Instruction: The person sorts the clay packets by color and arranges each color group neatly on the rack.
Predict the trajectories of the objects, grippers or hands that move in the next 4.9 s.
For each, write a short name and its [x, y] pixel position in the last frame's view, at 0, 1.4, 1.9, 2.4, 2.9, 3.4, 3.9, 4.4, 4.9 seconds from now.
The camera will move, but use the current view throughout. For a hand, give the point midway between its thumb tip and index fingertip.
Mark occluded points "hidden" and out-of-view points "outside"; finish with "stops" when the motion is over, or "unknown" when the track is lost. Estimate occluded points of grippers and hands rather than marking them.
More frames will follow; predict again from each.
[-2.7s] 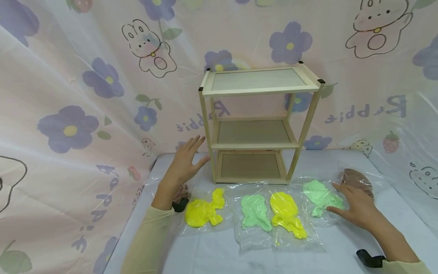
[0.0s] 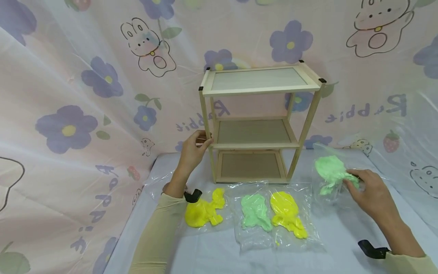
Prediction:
green clay packet: [331, 171] [327, 138] [310, 118] [291, 96] [273, 77] [264, 59] [250, 52] [239, 61] [234, 76]
right hand: [352, 178] [355, 147] [337, 126] [315, 104] [299, 83] [282, 68] [266, 61] [256, 66] [249, 73]

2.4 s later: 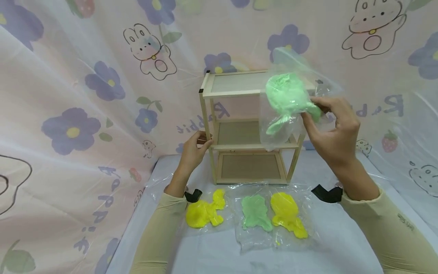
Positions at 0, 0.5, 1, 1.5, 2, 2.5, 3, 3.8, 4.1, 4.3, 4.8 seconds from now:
green clay packet: [287, 97] [271, 79] [261, 62] [248, 55] [238, 64] [233, 78] stops
right hand: [311, 104] [295, 85] [279, 70] [264, 63] [254, 69] [247, 75] [244, 73] [261, 74] [267, 87] [267, 98] [264, 131]

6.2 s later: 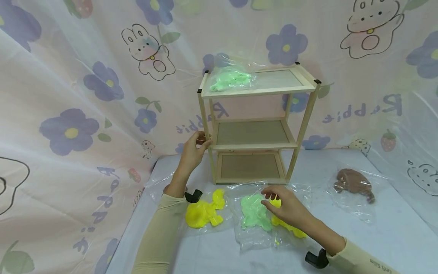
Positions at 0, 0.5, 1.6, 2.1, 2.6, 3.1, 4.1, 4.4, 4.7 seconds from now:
green clay packet: [255, 212] [255, 212] [254, 211] [253, 210] [254, 207] [253, 192] [267, 154] [277, 137] [285, 118]
right hand: [264, 201] [264, 214] [262, 221] [263, 219] [266, 214] [266, 202] [284, 166] [295, 148] [304, 130]

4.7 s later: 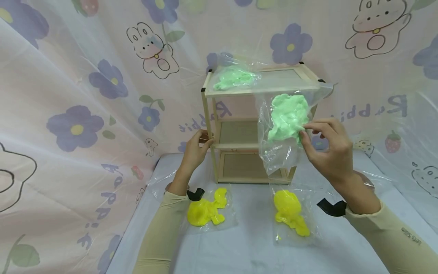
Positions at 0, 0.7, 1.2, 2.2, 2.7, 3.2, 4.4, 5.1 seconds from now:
green clay packet: [289, 118] [300, 77] [298, 54] [285, 63] [278, 74] stops
right hand: [308, 130] [318, 88] [316, 64] [301, 64] [295, 70] [297, 68] [339, 83] [349, 116]

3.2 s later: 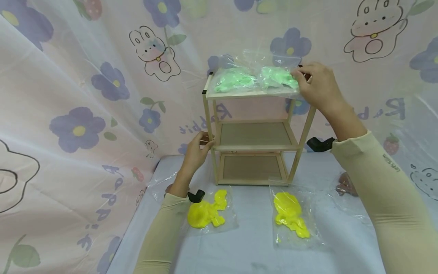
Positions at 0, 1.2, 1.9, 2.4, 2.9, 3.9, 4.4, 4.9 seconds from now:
brown clay packet: [346, 183] [346, 183] [346, 183] [346, 183] [346, 183] [358, 181] [356, 181] [354, 175]
right hand: [296, 71] [338, 86] [348, 118] [355, 144] [363, 166] [374, 192] [372, 194] unknown

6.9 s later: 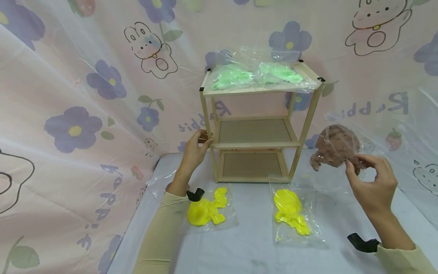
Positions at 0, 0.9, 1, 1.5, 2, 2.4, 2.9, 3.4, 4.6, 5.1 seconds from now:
brown clay packet: [337, 146] [290, 144] [284, 141] [266, 131] [252, 127] [245, 123] [239, 129] [235, 132] stops
left hand: [215, 138] [215, 137] [214, 137] [214, 137] [214, 137] [215, 137] [215, 137] [215, 137] [210, 141] [196, 155]
right hand: [358, 159] [309, 155] [302, 152] [282, 139] [268, 135] [259, 130] [250, 130] [247, 131] [268, 126] [296, 123]

